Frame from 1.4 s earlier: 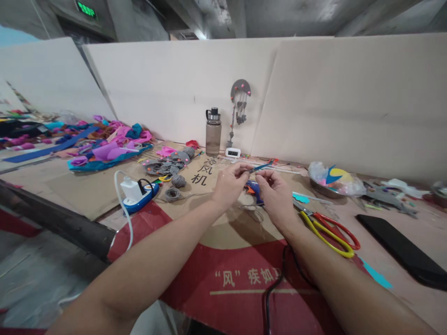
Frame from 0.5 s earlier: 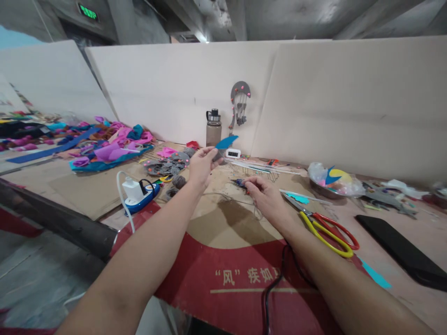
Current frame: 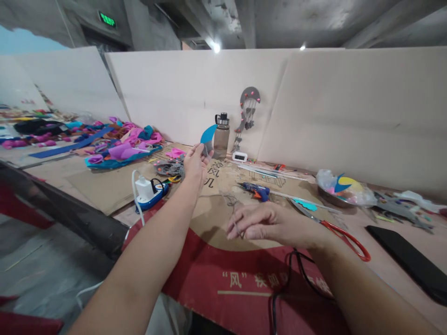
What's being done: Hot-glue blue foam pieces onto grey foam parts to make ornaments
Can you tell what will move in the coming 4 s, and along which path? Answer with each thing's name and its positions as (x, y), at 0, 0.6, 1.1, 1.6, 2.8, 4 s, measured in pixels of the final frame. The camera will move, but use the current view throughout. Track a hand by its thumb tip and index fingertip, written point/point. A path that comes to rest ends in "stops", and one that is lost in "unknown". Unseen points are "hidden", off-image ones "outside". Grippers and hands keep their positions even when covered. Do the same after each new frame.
blue and grey foam ornament with string: (207, 140) (238, 151) (241, 162) (240, 164) (242, 163) (240, 158)
blue hot glue gun: (258, 191) (265, 183) (281, 162) (268, 170) (267, 172) (268, 176)
left hand: (202, 144)/(200, 146) (232, 153)/(228, 154) (236, 162)/(233, 164) (238, 164)/(234, 164) (238, 164)/(234, 164) (232, 159)/(230, 161)
right hand: (243, 230)/(233, 236) (266, 193)/(266, 188) (275, 175)/(278, 170) (264, 182)/(265, 168) (264, 184)/(265, 169) (262, 187)/(264, 184)

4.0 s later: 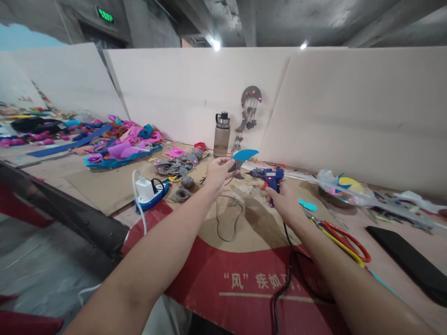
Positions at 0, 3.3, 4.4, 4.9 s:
blue and grey foam ornament with string: (242, 158) (266, 175) (269, 175) (264, 176)
blue hot glue gun: (270, 177) (267, 199) stops
left hand: (233, 160)/(231, 162) (257, 174)/(252, 176) (264, 177)/(262, 176) (264, 188)/(260, 179)
right hand: (263, 188)/(266, 185) (266, 180)/(271, 186) stops

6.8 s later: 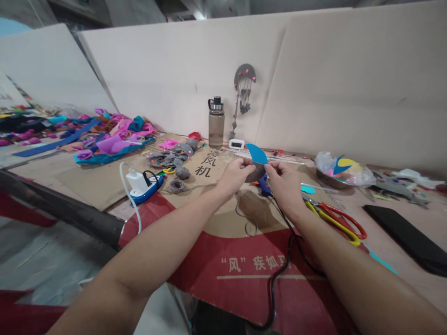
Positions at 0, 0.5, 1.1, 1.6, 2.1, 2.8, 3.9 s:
blue and grey foam ornament with string: (257, 161) (254, 163) (256, 160) (239, 150) (220, 146) (226, 140) (232, 148)
blue hot glue gun: (264, 185) (264, 185) (264, 185) (264, 185) (264, 185) (256, 177) (269, 152)
left hand: (256, 167)/(255, 165) (254, 163)/(252, 168) (254, 163)/(253, 165) (239, 153)/(237, 154) (222, 146)/(220, 149) (227, 142)/(225, 144) (232, 154)/(230, 153)
right hand: (266, 165)/(263, 169) (264, 166)/(263, 171) (263, 164)/(266, 169) (255, 172)/(256, 176) (231, 199)/(230, 206) (261, 181)/(262, 186) (261, 165)/(264, 163)

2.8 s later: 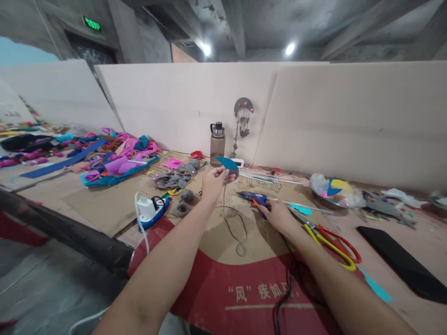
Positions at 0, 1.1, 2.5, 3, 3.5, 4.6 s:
blue and grey foam ornament with string: (229, 167) (234, 174) (237, 174) (235, 174) (234, 173) (242, 176)
blue hot glue gun: (256, 199) (268, 181) (264, 186) (265, 186) (266, 186) (255, 204)
left hand: (230, 169)/(228, 170) (234, 178)/(233, 178) (236, 180)/(235, 179) (235, 177)/(233, 178) (233, 175)/(232, 176) (236, 181)/(238, 178)
right hand: (261, 203)/(263, 208) (262, 193)/(264, 189) (262, 197)/(262, 190) (263, 196)/(264, 191) (261, 196)/(263, 193) (238, 189)/(244, 190)

